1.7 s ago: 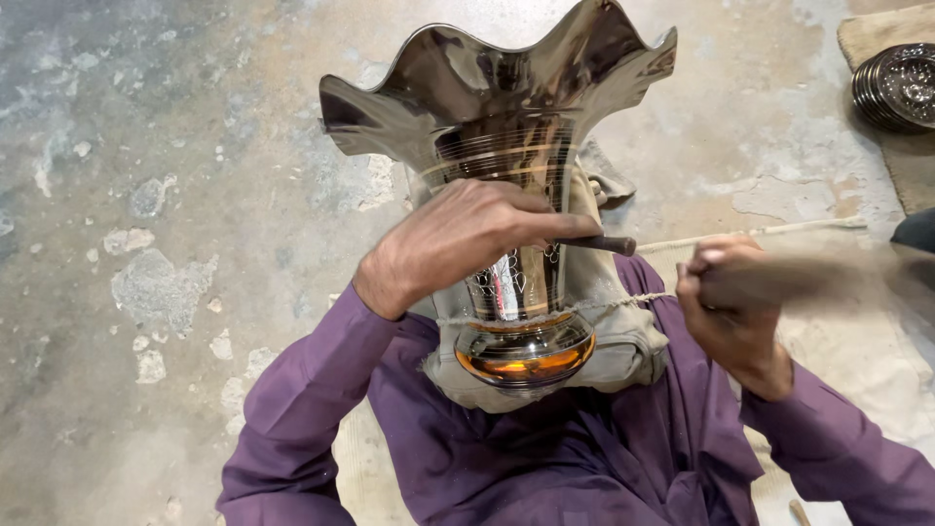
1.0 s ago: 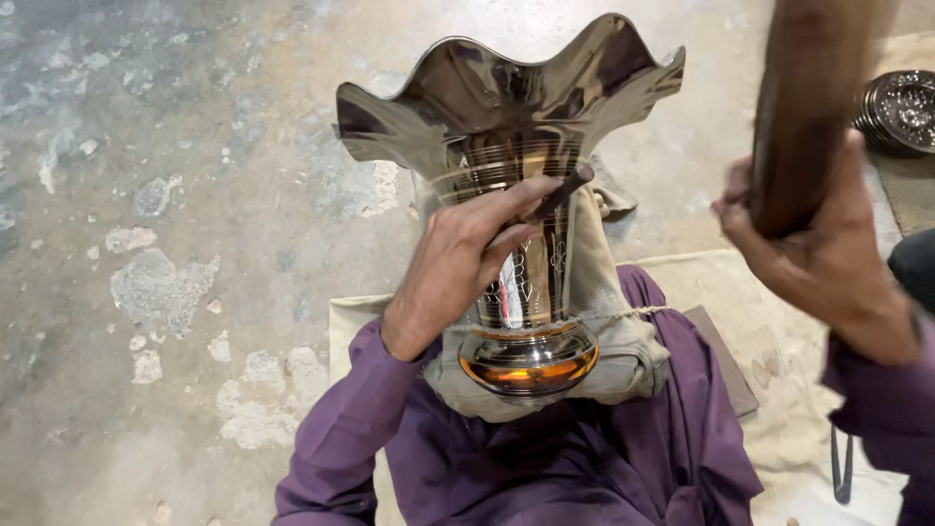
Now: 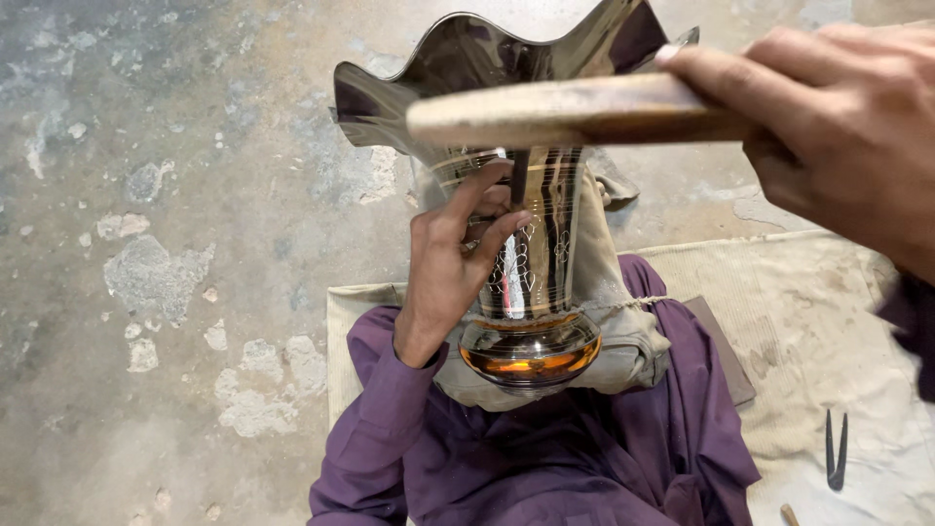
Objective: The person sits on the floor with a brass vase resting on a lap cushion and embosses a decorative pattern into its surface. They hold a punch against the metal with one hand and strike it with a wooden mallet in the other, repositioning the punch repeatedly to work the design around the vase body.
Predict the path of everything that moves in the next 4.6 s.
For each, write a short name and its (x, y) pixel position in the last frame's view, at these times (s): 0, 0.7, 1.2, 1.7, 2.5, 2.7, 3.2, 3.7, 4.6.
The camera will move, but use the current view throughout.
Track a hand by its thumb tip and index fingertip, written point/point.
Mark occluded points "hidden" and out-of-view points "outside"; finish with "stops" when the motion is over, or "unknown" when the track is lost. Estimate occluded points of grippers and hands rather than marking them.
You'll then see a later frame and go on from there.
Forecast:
dark metal punch: (519, 178) (474, 156) (479, 132) (521, 88) outside outside outside (499, 96) (501, 91)
flat wooden mallet: (614, 113) (534, 18) outside outside outside outside outside outside outside
left hand: (526, 214)/(512, 161) (507, 184)/(466, 139) (513, 163)/(472, 120) (547, 137)/(514, 64) (626, 69)/outside (671, 34)/outside (687, 46)/outside (536, 138)/(486, 69) (538, 132)/(486, 67)
right hand: (746, 121)/(701, 50) (717, 28)/outside outside outside outside outside outside (924, 22)/outside outside

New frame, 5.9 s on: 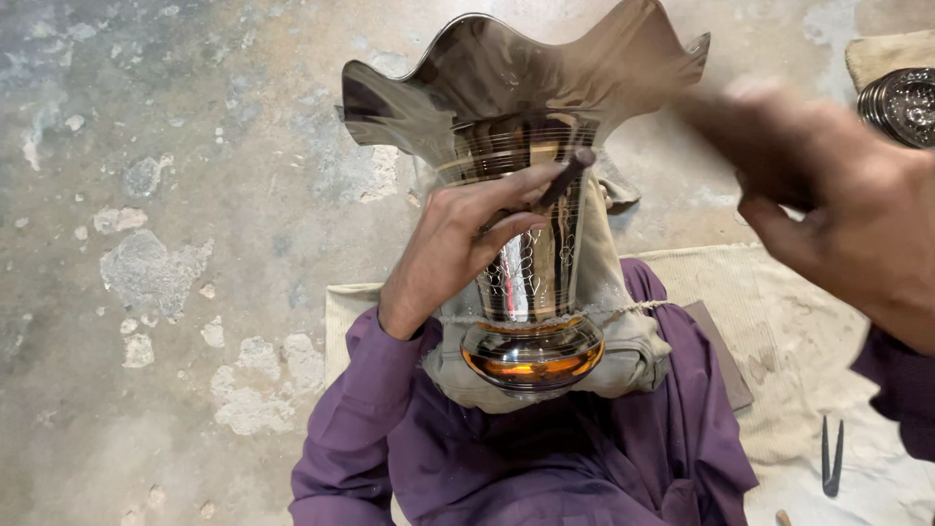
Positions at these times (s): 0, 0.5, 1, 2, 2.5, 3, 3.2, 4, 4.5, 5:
dark metal punch: (564, 181) (544, 203) (581, 236) (522, 175) (512, 172) (510, 170) (508, 167) (489, 165) (517, 162) (544, 211)
flat wooden mallet: (701, 117) (675, 194) (694, 213) (636, 107) (603, 104) (673, 37) (607, 72) (648, 34) (658, 72) (641, 177)
left hand: (528, 235)/(540, 184) (532, 243)/(546, 187) (559, 255)/(600, 225) (522, 210)/(523, 152) (515, 209)/(505, 153) (516, 212)/(499, 154) (515, 212)/(500, 155) (502, 205)/(480, 155) (515, 203)/(513, 151) (532, 237)/(549, 198)
right hand: (742, 204)/(742, 112) (728, 234)/(729, 182) (756, 240)/(763, 202) (742, 144)/(720, 69) (730, 118)/(665, 52) (741, 123)/(700, 15) (739, 109)/(674, 30) (708, 113)/outside (754, 135)/(744, 39) (739, 195)/(716, 133)

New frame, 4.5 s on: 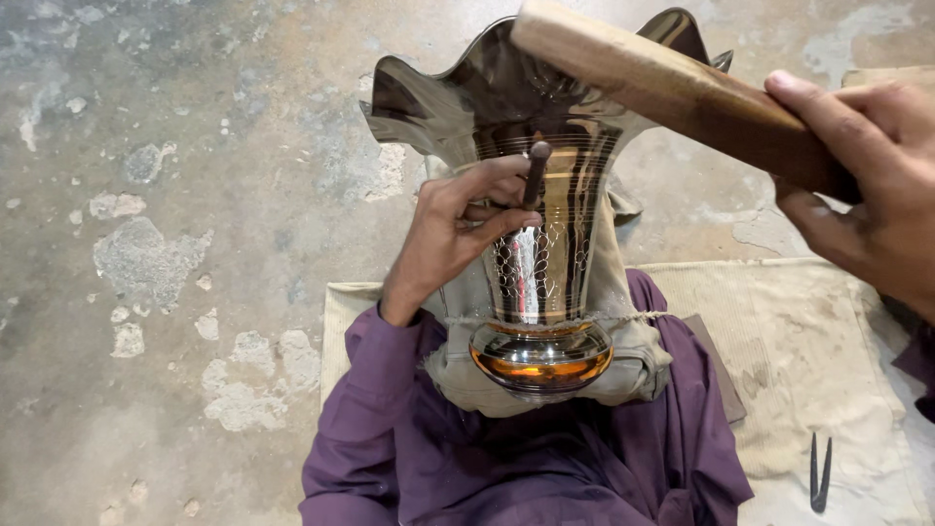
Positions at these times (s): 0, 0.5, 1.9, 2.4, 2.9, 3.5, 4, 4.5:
dark metal punch: (535, 178) (558, 230) (447, 163) (436, 168) (415, 175) (419, 168) (443, 167) (448, 169)
flat wooden mallet: (687, 99) (659, 202) (485, 8) (433, 34) (414, 60) (408, 56) (451, 71) (512, 39)
left hand: (530, 219)/(532, 167) (544, 255)/(565, 217) (479, 193)/(445, 155) (472, 197)/(436, 162) (462, 188)/(412, 167) (463, 188)/(417, 162) (478, 197)/(441, 159) (481, 197)/(445, 156)
right hand: (780, 169)/(780, 74) (756, 228)/(741, 165) (627, 50)/outside (601, 54)/outside (556, 42)/outside (538, 10)/outside (576, 29)/outside (651, 75)/outside

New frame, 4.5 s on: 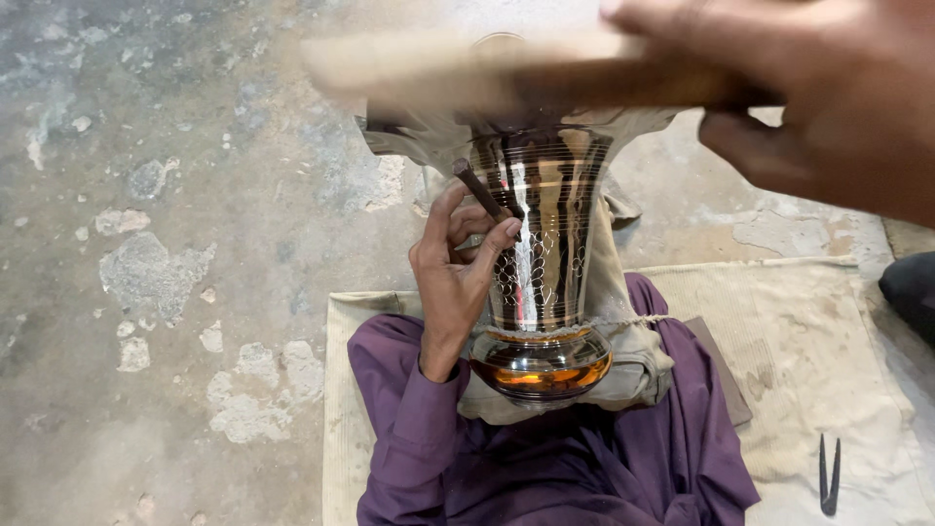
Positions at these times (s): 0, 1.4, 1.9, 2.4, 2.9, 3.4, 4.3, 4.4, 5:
dark metal punch: (481, 193) (545, 198) (499, 179) (478, 171) (478, 177) (502, 174) (351, 130) (341, 129) (358, 184)
flat wooden mallet: (555, 73) (631, 131) (584, 81) (551, 81) (522, 82) (547, 57) (735, 94) (736, 93) (822, 116)
left hand: (512, 221)/(478, 179) (529, 233)/(539, 186) (518, 215)/(496, 168) (512, 203)/(473, 162) (513, 206)/(474, 167) (523, 215)/(496, 166) (353, 100)/(375, 90) (341, 102)/(364, 86) (363, 203)/(382, 198)
right hand: (694, 111)/(624, 23) (762, 159)/(731, 88) (721, 98)/(645, 25) (713, 61)/(607, 7) (691, 49)/outside (700, 98)/(631, 25) (708, 175)/(717, 81) (712, 181)/(723, 85) (753, 204)/(772, 163)

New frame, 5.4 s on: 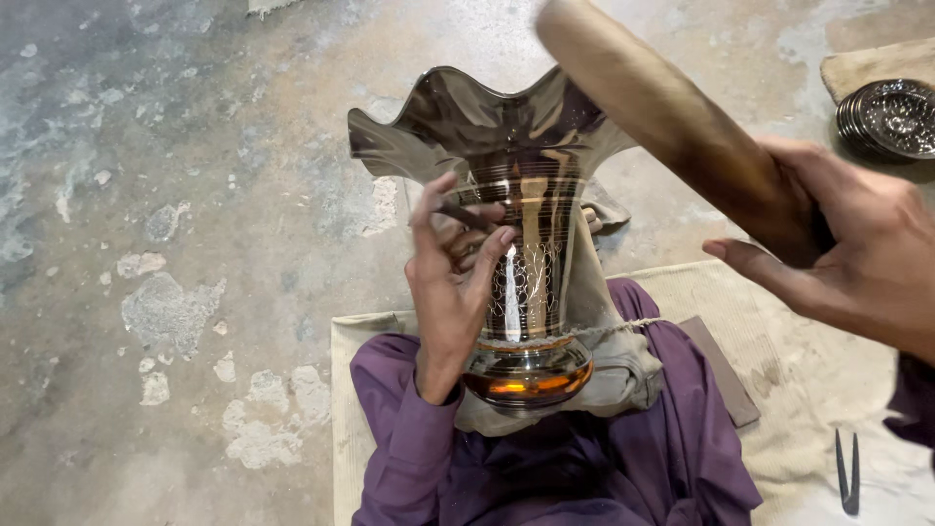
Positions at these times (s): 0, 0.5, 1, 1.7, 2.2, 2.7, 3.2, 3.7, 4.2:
dark metal punch: (466, 218) (476, 206) (476, 211) (495, 200) (507, 197) (576, 227) (576, 223) (556, 199) (516, 186)
flat wooden mallet: (687, 134) (563, 136) (530, 146) (560, 135) (620, 149) (723, 202) (773, 203) (759, 114) (703, 91)
left hand: (503, 227)/(449, 171) (505, 232)/(467, 191) (503, 229)/(460, 192) (512, 226)/(481, 177) (516, 224)/(504, 173) (535, 259)/(579, 221) (545, 253)/(582, 208) (537, 237)/(549, 180) (528, 227)/(507, 176)
right hand: (712, 248)/(744, 144) (698, 166)/(635, 97) (601, 137)/(547, 92) (669, 135)/(611, 84) (727, 157)/(672, 94) (707, 253)/(739, 223) (696, 275)/(723, 240) (721, 234)/(748, 164) (756, 162)/(755, 68)

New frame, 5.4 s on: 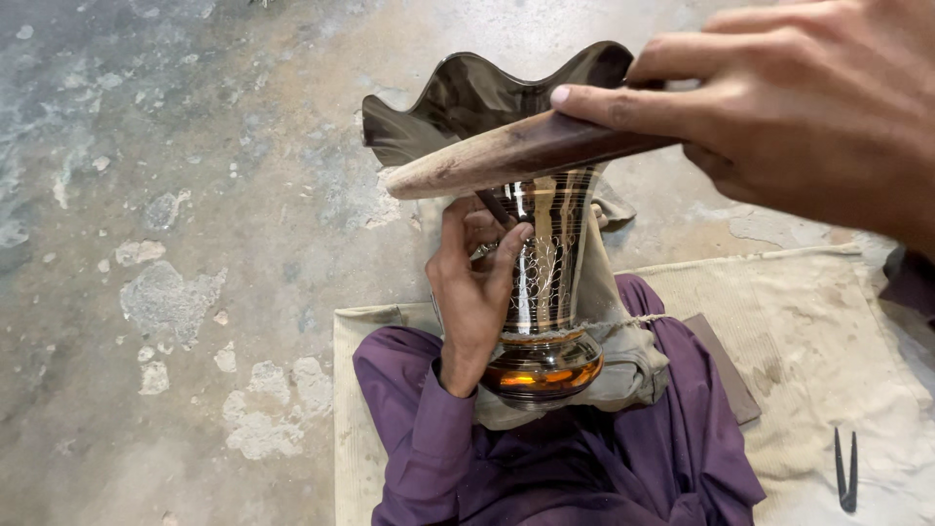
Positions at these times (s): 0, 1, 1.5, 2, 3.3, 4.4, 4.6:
brass vase with wavy rim: (538, 207) (524, 203) (507, 212) (500, 201) (478, 203) stops
dark metal punch: (497, 209) (426, 292) (421, 292) (446, 199) (572, 180) stops
flat wooden mallet: (548, 143) (696, 98) (688, 72) (719, 287) (694, 174) (634, 175) (636, 180)
left hand: (525, 225)/(487, 190) (454, 302)/(422, 283) (441, 299)/(423, 284) (470, 236)/(435, 182) (541, 217)/(570, 163) stops
right hand: (666, 127)/(578, 111) (660, 113)/(656, 101) (633, 85)/(650, 62) (618, 315)/(632, 304) (664, 248)/(680, 231) (643, 249)/(652, 216) (643, 243)/(654, 233)

